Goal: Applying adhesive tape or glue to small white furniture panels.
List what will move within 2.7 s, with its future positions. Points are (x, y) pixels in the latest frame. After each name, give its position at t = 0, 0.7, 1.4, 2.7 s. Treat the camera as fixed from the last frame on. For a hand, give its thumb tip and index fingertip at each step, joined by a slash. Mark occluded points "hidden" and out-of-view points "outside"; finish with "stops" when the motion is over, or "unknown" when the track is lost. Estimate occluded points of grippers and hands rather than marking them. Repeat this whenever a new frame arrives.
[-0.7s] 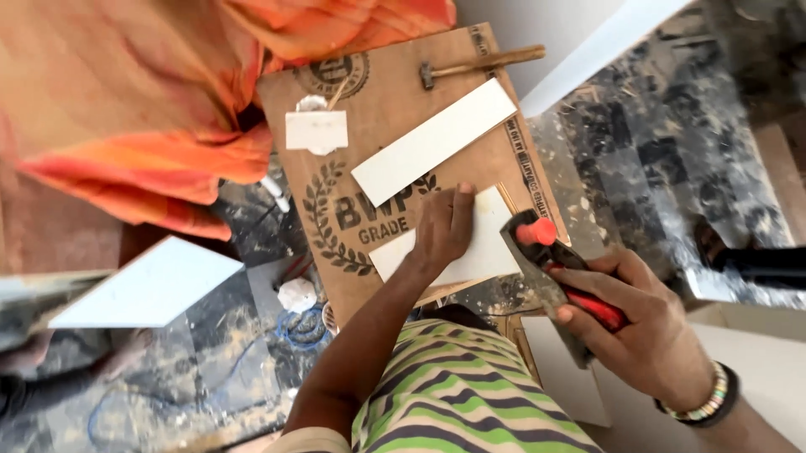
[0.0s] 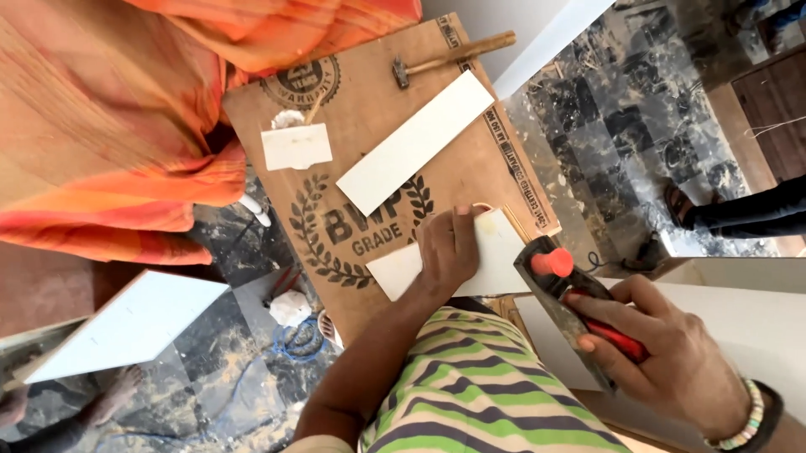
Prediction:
hand plane with red handle and knob: (573, 308) (514, 239) (574, 317) (585, 260)
left hand: (477, 212)/(463, 203) (456, 214)/(454, 206) (477, 221)/(475, 207) (462, 202)/(464, 186)
right hand: (578, 337)/(573, 291) (531, 267)/(526, 233) (579, 346)/(573, 303) (610, 257)/(578, 259)

